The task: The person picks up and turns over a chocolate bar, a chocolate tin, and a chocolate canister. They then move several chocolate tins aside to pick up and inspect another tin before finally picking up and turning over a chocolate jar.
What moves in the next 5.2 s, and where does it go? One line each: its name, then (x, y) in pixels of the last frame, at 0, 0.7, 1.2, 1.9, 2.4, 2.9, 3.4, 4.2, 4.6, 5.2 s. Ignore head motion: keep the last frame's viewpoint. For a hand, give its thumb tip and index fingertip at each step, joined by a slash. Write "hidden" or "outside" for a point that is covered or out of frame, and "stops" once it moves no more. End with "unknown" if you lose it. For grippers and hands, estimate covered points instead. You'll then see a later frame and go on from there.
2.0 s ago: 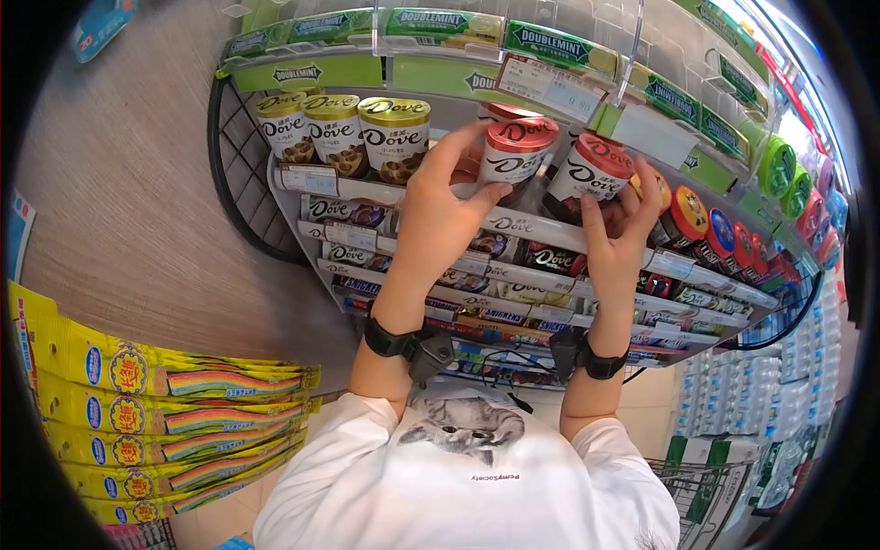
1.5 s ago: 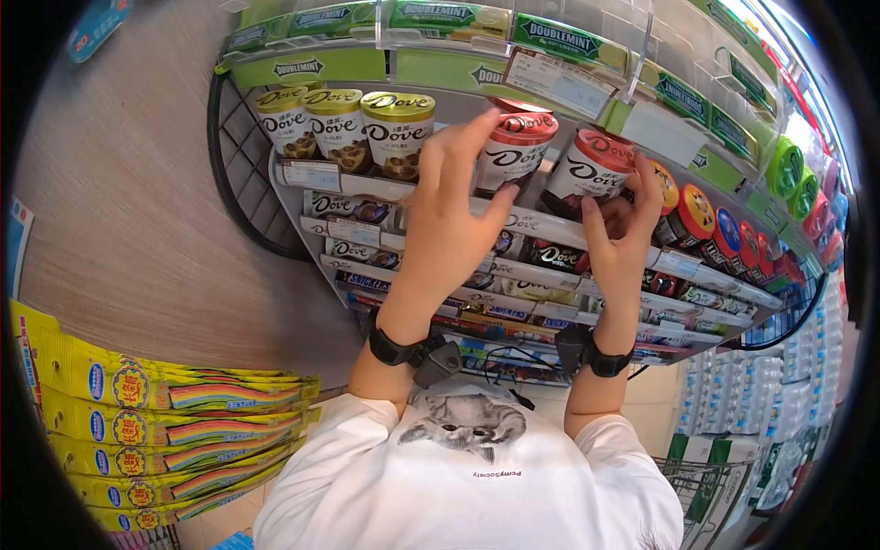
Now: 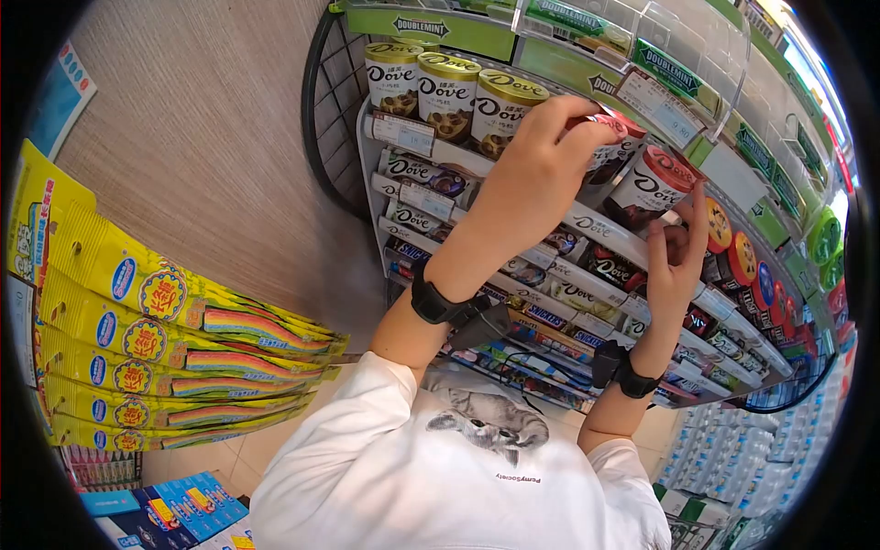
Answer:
red-lidded Dove chocolate tin: (606, 148) (591, 149) (596, 147) (586, 148) stops
red-lidded Dove chocolate tin: hidden (689, 189) (689, 189) (681, 191) (690, 203) (694, 223) (685, 215) stops
left hand: (590, 164)/(612, 142) (590, 171)/(627, 144) (608, 177)/(632, 143) (631, 192)/(654, 159) (629, 190)/(654, 160) (631, 189)/(657, 157) (634, 192)/(655, 158) (632, 190)/(656, 157) (618, 190)/(653, 164) (463, 185)/(470, 160)
right hand: (655, 223)/(696, 183) (646, 229)/(682, 182) (697, 231)/(711, 210) (677, 189)/(700, 187) (683, 212)/(708, 191) (694, 236)/(724, 217) (678, 220)/(713, 201) (737, 309)/(744, 302) (732, 307)/(736, 299) (733, 307)/(736, 303)

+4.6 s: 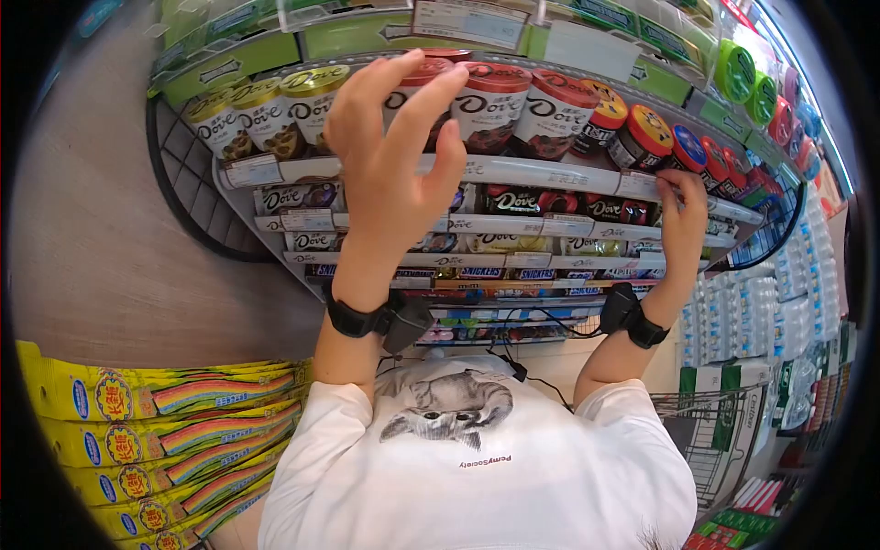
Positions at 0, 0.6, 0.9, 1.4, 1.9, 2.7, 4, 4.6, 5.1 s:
left hand: (448, 124)/(465, 79) (298, 198)/(289, 173) (312, 195)/(305, 173) (322, 196)/(322, 178) (335, 200)/(338, 182) (404, 204)/(412, 191) (444, 186)/(448, 155) (444, 193)/(447, 165) (445, 192)/(451, 163)
right hand: (661, 182)/(663, 173) (663, 182)/(663, 177) (663, 181)/(664, 176) (664, 181)/(665, 175) (659, 184)/(663, 174) (642, 179)/(650, 174) (655, 176)/(658, 169) (597, 192)/(611, 167) (592, 193)/(607, 168)

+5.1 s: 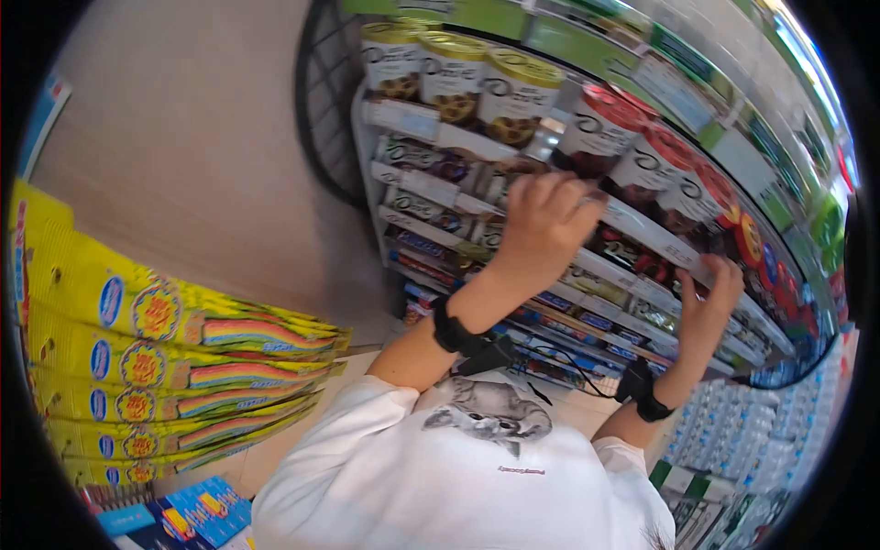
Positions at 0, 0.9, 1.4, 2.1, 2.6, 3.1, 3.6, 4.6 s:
left hand: (581, 222)/(603, 201) (586, 225)/(607, 201) (602, 233)/(629, 209) (608, 228)/(626, 217) stops
right hand: (687, 274)/(709, 259) (677, 270)/(706, 254) (676, 269)/(706, 262) (737, 290)/(749, 273) (741, 288)/(746, 283) (743, 290)/(748, 287) (703, 294)/(727, 275) (710, 292)/(729, 282)

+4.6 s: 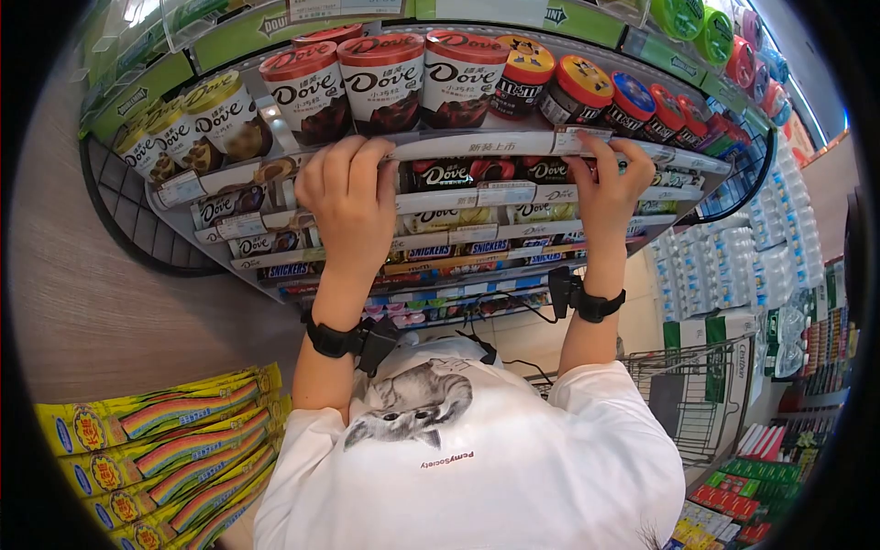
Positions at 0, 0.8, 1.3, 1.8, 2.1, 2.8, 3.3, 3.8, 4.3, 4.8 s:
small white price tag: (577, 142) (573, 142) (574, 141) (585, 122) (500, 112) (479, 103) (540, 131) (545, 145) (489, 192) (519, 194)
left hand: (389, 167)/(389, 146) (391, 166)/(386, 144) (391, 168)/(388, 150) (390, 166)/(387, 148) (388, 167)/(384, 149) (393, 171)/(391, 136) (434, 165)/(434, 130) (432, 159)/(437, 130) (438, 161)/(442, 127) (492, 159)/(507, 129)
right hand: (573, 159)/(584, 136) (574, 159)/(589, 135) (586, 134)/(587, 122) (597, 122)/(598, 115) (537, 99)/(537, 85) (504, 100)/(509, 87) (561, 130)/(567, 123) (569, 148)/(573, 141) (511, 182)/(512, 173) (535, 187)/(536, 177)

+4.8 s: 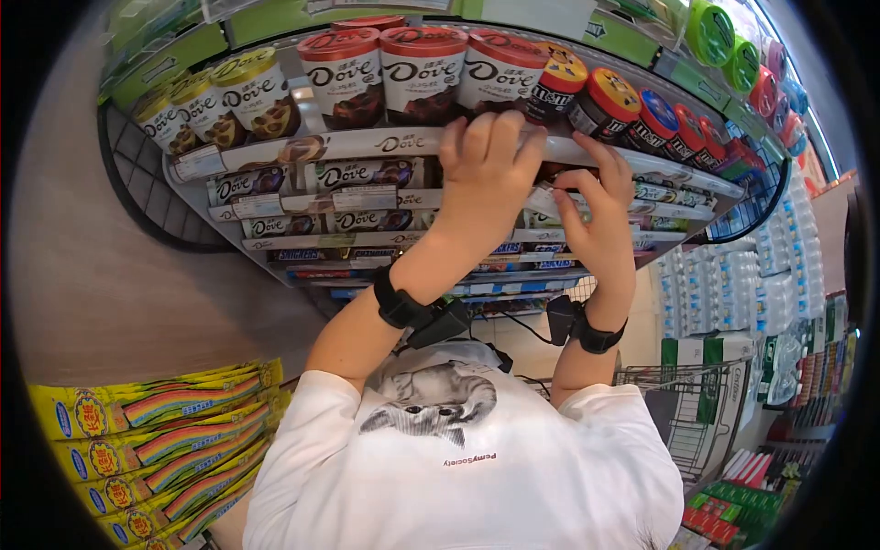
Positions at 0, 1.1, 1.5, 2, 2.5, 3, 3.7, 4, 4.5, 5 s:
small white price tag: (546, 201) (585, 200) (577, 200) (562, 196) (559, 201) (634, 140) (598, 121) (574, 137) (585, 185) (563, 195)
right hand: (562, 195)/(564, 185) (600, 193)/(603, 186) (595, 192)/(598, 187) (578, 190)/(581, 181) (576, 194)/(581, 187) (654, 138)/(659, 132) (617, 113)/(617, 100) (592, 131)/(590, 123) (607, 168)/(612, 159) (581, 188)/(584, 178)

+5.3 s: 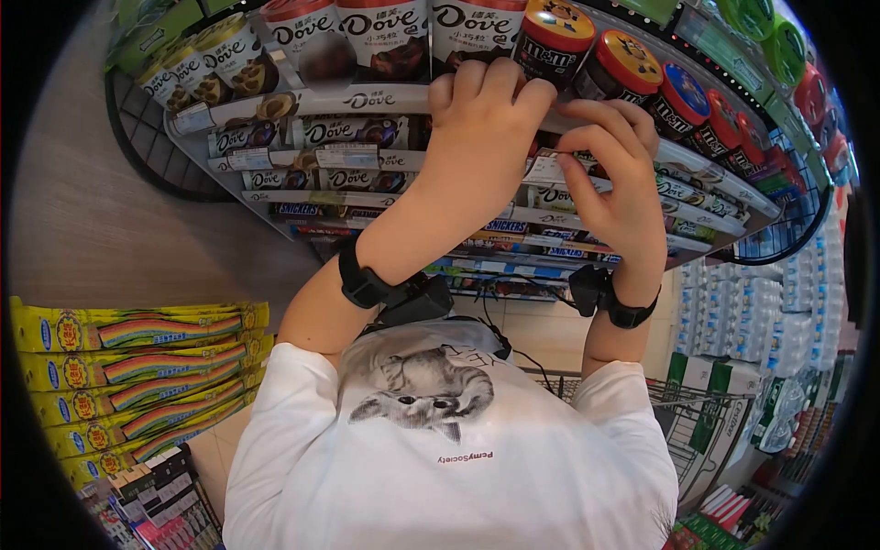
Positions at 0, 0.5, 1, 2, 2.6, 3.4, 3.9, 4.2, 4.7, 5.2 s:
small white price tag: (545, 168) (541, 166) (562, 170) (556, 165) (560, 174) (544, 169) (597, 87) (467, 67) (382, 80) (379, 75)
left hand: (513, 126)/(550, 99) (510, 123)/(543, 98) (523, 124)/(555, 100) (527, 126)/(524, 98) (536, 143)/(534, 100) (507, 140)/(504, 95) (513, 150)/(518, 109) (506, 161)/(506, 112) (504, 158)/(505, 140) (518, 166)/(521, 132)
right hand: (567, 160)/(570, 149) (565, 157)/(566, 147) (582, 163)/(584, 153) (576, 160)/(577, 152) (576, 164)/(580, 156) (566, 160)/(569, 146) (618, 83)/(625, 69) (502, 63)/(502, 46) (414, 72)/(402, 60) (410, 63)/(401, 55)

